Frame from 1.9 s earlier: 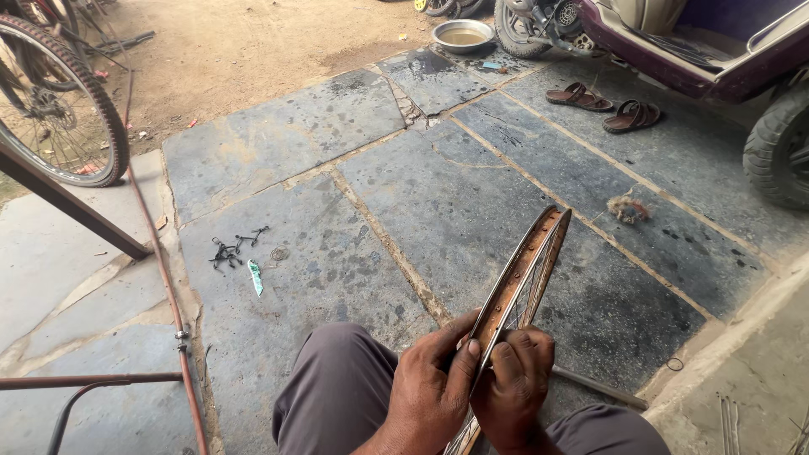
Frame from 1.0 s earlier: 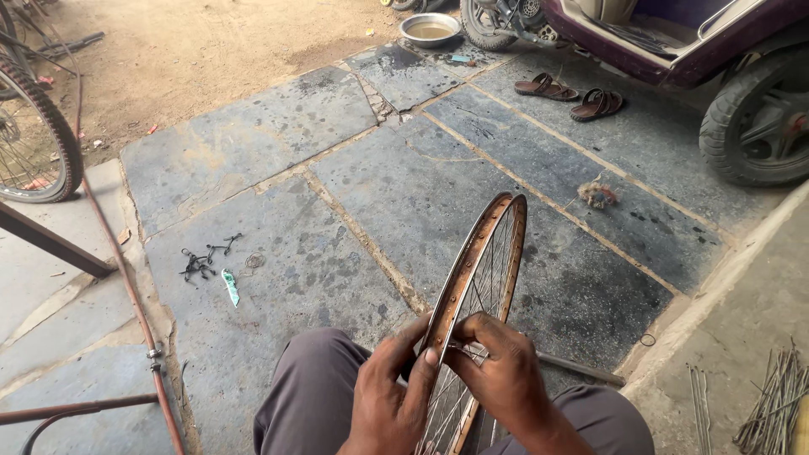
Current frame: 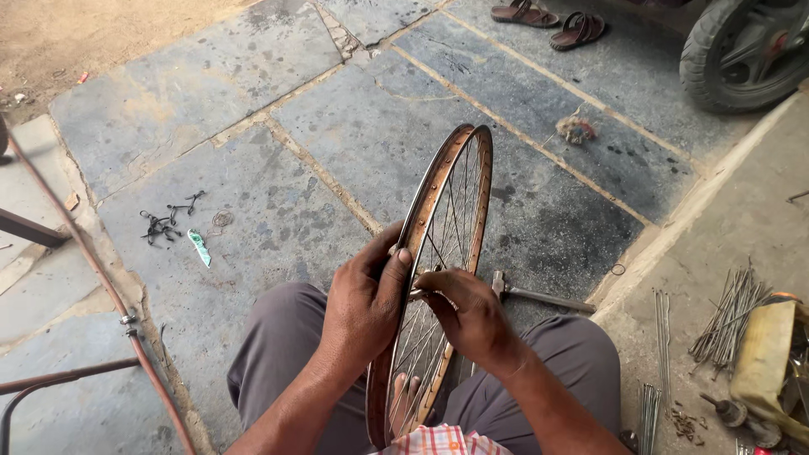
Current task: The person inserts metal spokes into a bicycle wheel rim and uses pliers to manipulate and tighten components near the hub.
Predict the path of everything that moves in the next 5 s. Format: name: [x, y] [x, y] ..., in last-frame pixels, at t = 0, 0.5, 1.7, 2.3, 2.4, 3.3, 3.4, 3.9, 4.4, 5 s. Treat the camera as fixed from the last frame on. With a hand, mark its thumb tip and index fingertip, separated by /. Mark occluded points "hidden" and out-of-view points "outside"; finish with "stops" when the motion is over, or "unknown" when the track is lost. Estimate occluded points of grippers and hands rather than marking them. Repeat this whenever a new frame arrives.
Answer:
rusty spoked bicycle wheel: [432, 288] [435, 276] [441, 274] [441, 279] [439, 275] [439, 282] stops
round metal spoke wrench: [418, 291] hidden hidden [426, 272] [423, 271] [436, 288] [437, 290] [439, 291] hidden hidden
left hand: [405, 249]/[404, 224] [398, 253]/[397, 231] [384, 336]/[377, 299] [406, 260]/[403, 229] [398, 261]/[394, 232] [406, 270]/[405, 242] [407, 272]/[406, 241] [417, 270]/[415, 238] [408, 273]/[406, 242] [407, 273]/[400, 243]
right hand: [425, 297]/[422, 283] [412, 317]/[408, 296] [410, 334]/[420, 321] [430, 273]/[415, 263] [428, 280]/[422, 256] [423, 291]/[408, 266] [405, 277]/[422, 272] [412, 285]/[419, 260] [416, 297]/[413, 278] [430, 293]/[416, 275]

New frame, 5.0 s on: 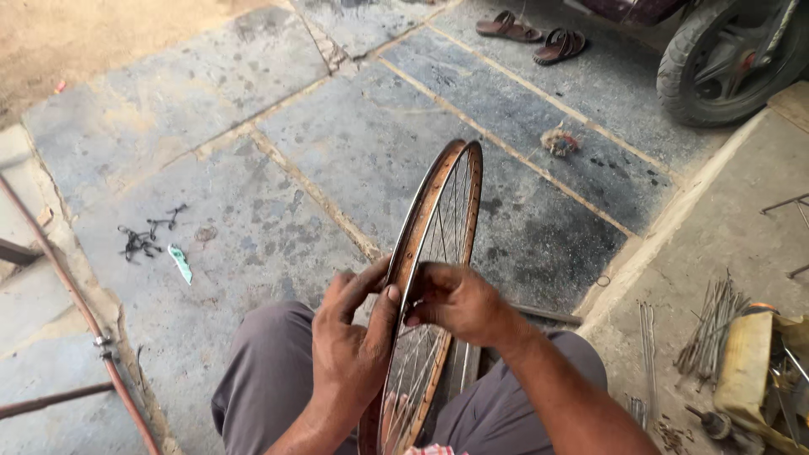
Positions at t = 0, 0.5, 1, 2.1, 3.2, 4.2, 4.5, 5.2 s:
rusty spoked bicycle wheel: [423, 303] [425, 291] [422, 302] [424, 302] [417, 303] [431, 299] [436, 291] [470, 284]
round metal spoke wrench: hidden [430, 305] [411, 302] [414, 318] hidden hidden [426, 292] [639, 452]
left hand: [392, 292]/[385, 261] [378, 326]/[375, 292] [386, 304]/[381, 276] [390, 308]/[386, 281] [381, 308]/[382, 283] [390, 318]/[395, 295] [390, 340]/[395, 302] [445, 340]/[420, 280]
right hand: [416, 311]/[401, 293] [419, 318]/[437, 311] [410, 293]/[396, 296] [400, 320]/[390, 299] [395, 325]/[392, 311] [418, 299]/[408, 296] [434, 292]/[432, 281] [649, 447]/[655, 448]

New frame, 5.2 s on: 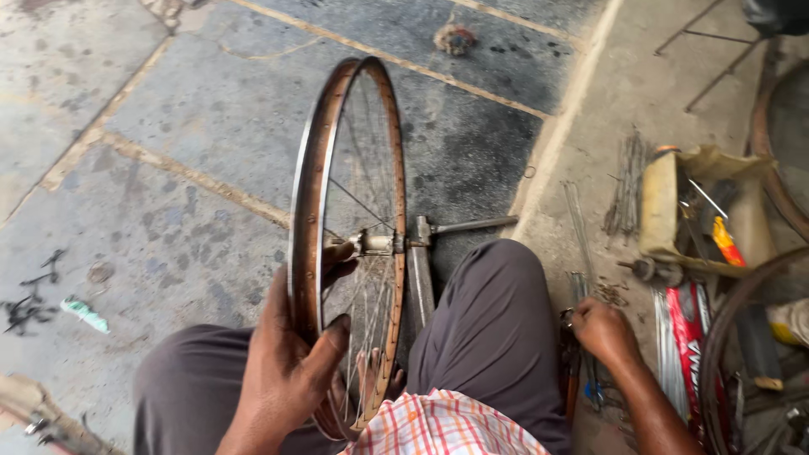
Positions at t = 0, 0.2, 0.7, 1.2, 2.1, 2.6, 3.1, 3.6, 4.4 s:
rusty spoked bicycle wheel: [354, 246] [333, 233] [326, 213] [394, 179] [355, 206] [351, 204] [355, 204] [362, 202] [352, 201]
round metal spoke wrench: [568, 320] [559, 338] [594, 334] hidden hidden hidden [625, 342] stops
orange-handled cutting pliers: [571, 379] [571, 379] [571, 379] [543, 332] [453, 185] [424, 171] [425, 164] [442, 152] [586, 338]
left hand: [343, 318]/[298, 261] [347, 322]/[346, 291] [356, 342]/[363, 323] [349, 221]/[342, 163] [323, 181]/[339, 143] [315, 172]/[330, 143] [323, 169]/[336, 145] [341, 173]/[356, 143] [321, 184]/[343, 154]
right hand: [574, 313]/[579, 311] [554, 360]/[552, 343] [585, 329]/[593, 332] [567, 398]/[559, 398] [498, 213]/[475, 162] [509, 180]/[459, 127] [499, 152]/[459, 110] [476, 136]/[507, 126] [578, 359]/[599, 365]

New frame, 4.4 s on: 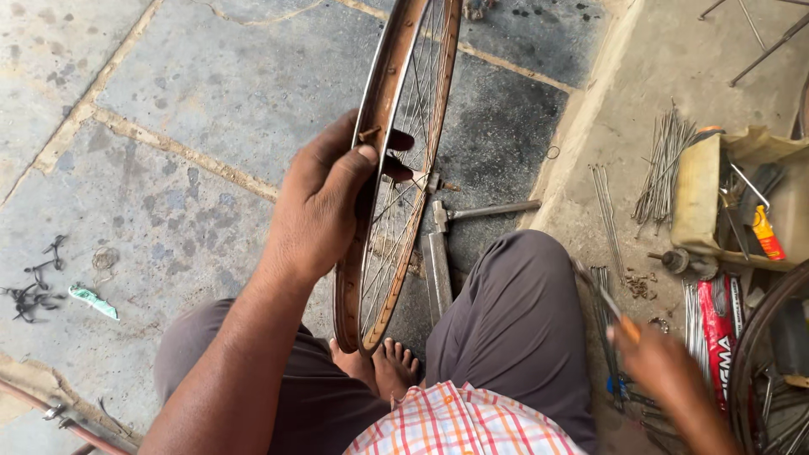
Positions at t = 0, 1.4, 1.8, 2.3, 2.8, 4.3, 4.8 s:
rusty spoked bicycle wheel: [394, 171] [381, 179] [414, 180] [396, 202] [391, 208] [274, 293] [269, 298]
orange-handled cutting pliers: [613, 310] [614, 380] stops
old cut spoke: hidden hidden hidden [369, 240] [362, 255] [205, 317] [257, 308]
left hand: [363, 151]/[383, 116] [333, 206]/[321, 154] [373, 234]/[366, 193] [334, 190]/[352, 158] [329, 184]/[341, 173] [214, 318]/[219, 316] [267, 297]/[271, 299]
right hand: [605, 331]/[626, 337] [620, 243]/[628, 244] [560, 200]/[561, 195] [388, 231]/[399, 211] [375, 248]/[382, 243] [356, 259]/[345, 249] [350, 272]/[336, 260]

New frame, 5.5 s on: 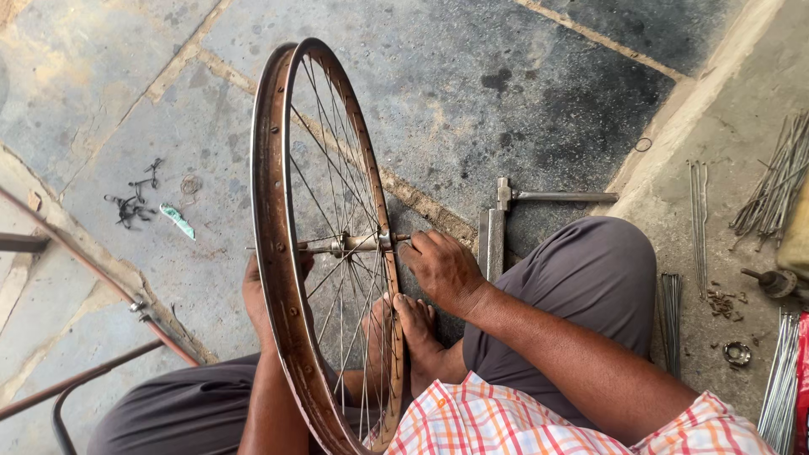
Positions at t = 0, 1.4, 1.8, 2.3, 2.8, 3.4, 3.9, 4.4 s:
rusty spoked bicycle wheel: [334, 246] [354, 248] [332, 250] [335, 248] [313, 259] [322, 241] [319, 238] [311, 244]
bundle of new steel spokes: [671, 326] [671, 326] [671, 326] [671, 326] [671, 326] [671, 326] [671, 326] [692, 329]
yellow plastic tool container: [798, 234] [798, 234] [798, 234] [798, 234] [798, 234] [798, 234] outside outside
old cut spoke: [316, 249] [388, 254] [378, 255] [398, 256] [476, 247] [730, 220] [720, 215] [720, 215]
left hand: [275, 249]/[285, 242] [326, 258]/[326, 262] [319, 253]/[321, 256] [345, 256]/[343, 258] [330, 284]/[332, 271] [387, 290]/[402, 297] [395, 293]/[406, 302] [411, 297]/[414, 302]
right hand: [413, 257]/[408, 250] [434, 258]/[430, 253] [425, 265]/[423, 251] [453, 260]/[438, 256] [558, 246]/[551, 237] [757, 255]/[755, 258] outside [662, 348]/[688, 337]

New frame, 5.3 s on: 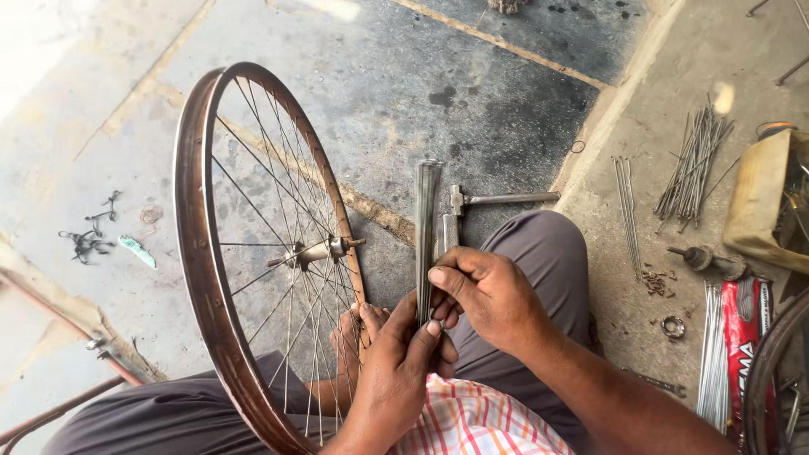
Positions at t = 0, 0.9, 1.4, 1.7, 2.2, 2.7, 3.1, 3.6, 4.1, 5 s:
rusty spoked bicycle wheel: [281, 259] [281, 259] [281, 259] [288, 247] [294, 244] [272, 251] [244, 265] [216, 277] [189, 298] [209, 281]
bundle of new steel spokes: [427, 253] [447, 233] [681, 291] [656, 331] [617, 315] stops
single shiny steel spoke: hidden [410, 271] [634, 324] [632, 270] [629, 195] [543, 158] [456, 120] [347, 168] [346, 171] [357, 250]
left hand: [438, 320]/[449, 297] [393, 321]/[388, 291] [357, 301]/[372, 300] [357, 303]/[376, 303] [412, 304]/[415, 293] [367, 304]/[316, 246] [196, 364]/[112, 320] [145, 398]/[75, 343] [104, 411]/[39, 364] [121, 396]/[87, 349]
right hand: [432, 274]/[433, 285] [434, 249]/[429, 263] [651, 298]/[662, 303] [633, 330]/[643, 317] [620, 220]/[630, 220] [623, 216]/[626, 211] [451, 233]/[449, 221] [410, 183]/[410, 182] [356, 198]/[370, 195] [369, 237]/[368, 236]

